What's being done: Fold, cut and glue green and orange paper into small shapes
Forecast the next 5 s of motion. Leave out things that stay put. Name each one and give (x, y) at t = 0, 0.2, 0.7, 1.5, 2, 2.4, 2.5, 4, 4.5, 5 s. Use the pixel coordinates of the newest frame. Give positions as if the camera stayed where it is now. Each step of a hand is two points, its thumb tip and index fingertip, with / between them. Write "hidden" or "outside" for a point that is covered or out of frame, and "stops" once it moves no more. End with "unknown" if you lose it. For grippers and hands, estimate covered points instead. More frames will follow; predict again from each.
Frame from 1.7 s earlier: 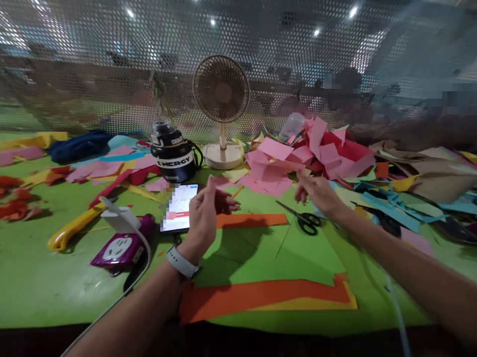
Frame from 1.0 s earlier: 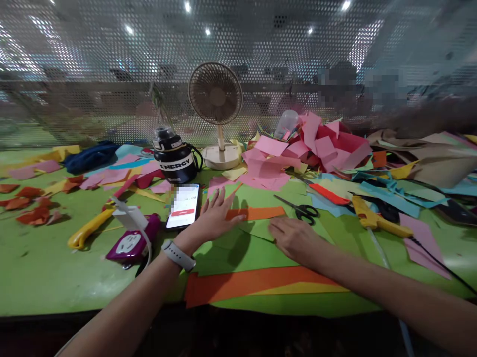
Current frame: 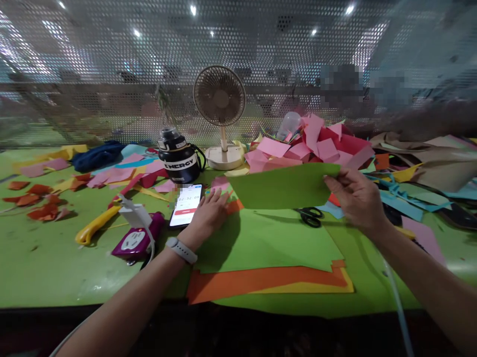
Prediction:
green paper sheet: (282, 186) (285, 185) (281, 237) (270, 256) (274, 259) (272, 255) (274, 256) (285, 241) (268, 232) (299, 253)
orange paper strip: (234, 206) (229, 197) stops
left hand: (225, 203)/(228, 201) (213, 179)/(218, 180) (244, 244)/(258, 246) (249, 268)/(261, 258) (251, 268)/(260, 257) (250, 268)/(259, 257) (248, 268)/(260, 258) (260, 255)/(267, 246) (357, 236)/(338, 228) (338, 234)/(321, 229)
right hand: (323, 179)/(321, 177) (323, 193)/(323, 189) (316, 238)/(296, 224) (253, 236)/(245, 216) (245, 236)/(239, 215) (253, 234)/(244, 212) (269, 237)/(257, 215) (307, 240)/(290, 240) unknown

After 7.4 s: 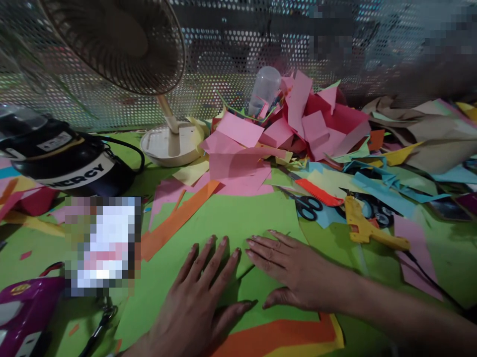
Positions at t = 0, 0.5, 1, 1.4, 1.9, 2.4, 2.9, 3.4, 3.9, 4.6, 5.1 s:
green paper sheet: (241, 263) (242, 262) (243, 260) (243, 259) (241, 254) (242, 248) (239, 252) (244, 257) (247, 261) (235, 238) (238, 247)
left hand: (242, 305)/(241, 254) (241, 306)/(241, 254) (241, 303)/(242, 254) (241, 301)/(242, 253) (245, 311)/(247, 256) (246, 332)/(244, 256) (249, 339)/(244, 258) (249, 346)/(240, 247) (248, 339)/(241, 246) (258, 333)/(246, 246) (220, 280)/(205, 219)
right hand: (265, 311)/(246, 255) (271, 327)/(246, 255) (271, 320)/(245, 255) (270, 320)/(245, 256) (271, 315)/(245, 257) (279, 292)/(264, 230) (266, 302)/(259, 232) outside/(220, 281) outside/(203, 329) (258, 244)/(257, 213) (262, 262)/(258, 226)

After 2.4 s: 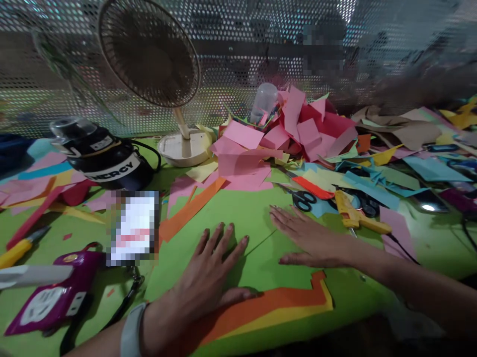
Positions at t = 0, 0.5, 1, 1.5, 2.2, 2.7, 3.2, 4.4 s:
green paper sheet: (246, 233) (244, 235) (248, 237) (251, 238) (240, 224) (242, 231) stops
left hand: (251, 300)/(248, 239) (254, 303)/(248, 241) (253, 305)/(245, 230) (252, 299)/(245, 228) (261, 296)/(250, 231) (229, 256)/(215, 208) (226, 250)/(211, 197) (219, 257)/(243, 244)
right hand: (278, 267)/(265, 219) (267, 274)/(261, 221) (241, 342)/(228, 259) outside/(215, 291) (260, 230)/(259, 205) (263, 245)/(260, 215) (260, 240)/(260, 219) (255, 226)/(247, 200)

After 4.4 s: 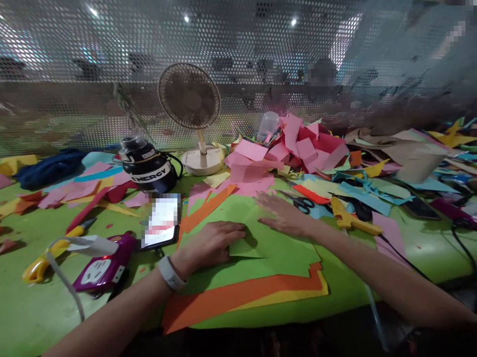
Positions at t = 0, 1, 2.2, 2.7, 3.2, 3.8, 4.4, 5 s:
green paper sheet: (252, 228) (256, 218) (253, 214) (257, 212) (254, 211) (253, 210) (249, 210) (249, 212)
left hand: (230, 247)/(250, 237) (239, 219)/(235, 222) (240, 219)/(235, 223) (249, 230)/(256, 213) (265, 269)/(268, 225) (266, 269)/(267, 226) (268, 267)/(267, 226) (240, 250)/(239, 211)
right hand: (260, 222)/(254, 201) (271, 197)/(260, 211) (267, 216)/(280, 221) (268, 214)/(277, 219) (268, 210)/(278, 218) (273, 208)/(277, 210) (268, 254)/(262, 220) (269, 253)/(261, 220)

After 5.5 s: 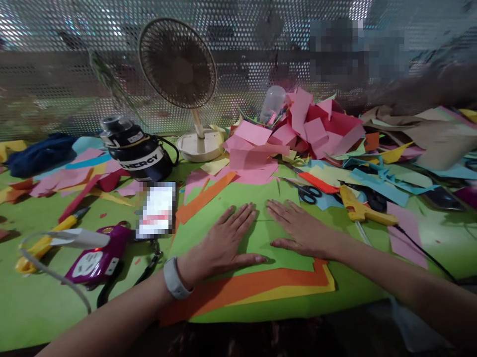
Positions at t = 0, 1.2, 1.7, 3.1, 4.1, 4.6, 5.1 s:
right hand: (271, 247)/(262, 209) (254, 225)/(273, 227) (270, 220)/(291, 223) (276, 224)/(294, 228) (311, 183)/(303, 172) (315, 185)/(305, 171) (314, 176)/(310, 178)

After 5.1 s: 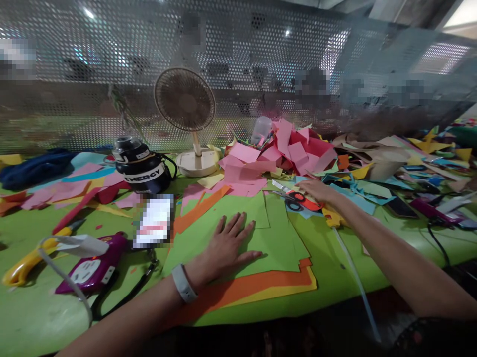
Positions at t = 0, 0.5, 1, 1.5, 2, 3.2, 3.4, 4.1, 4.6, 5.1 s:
red utility knife: (298, 196) (297, 197) (305, 188) (279, 209) (281, 227) (269, 228) (268, 230) (268, 226) (270, 226) (259, 230)
left hand: (261, 256)/(255, 223) (261, 256)/(255, 223) (260, 254)/(256, 220) (254, 256)/(248, 224) (254, 258)/(248, 224) (255, 259)/(244, 221) (255, 259)/(245, 220) (259, 257)/(248, 221) (240, 258)/(235, 218) (242, 260)/(236, 219)
right hand: (297, 189)/(294, 191) (302, 204)/(298, 199) (302, 195)/(301, 183) (289, 218)/(286, 205) (289, 232)/(283, 218) (280, 234)/(274, 223) (280, 236)/(274, 225) (279, 232)/(274, 220) (278, 232)/(273, 221) (271, 235)/(270, 228)

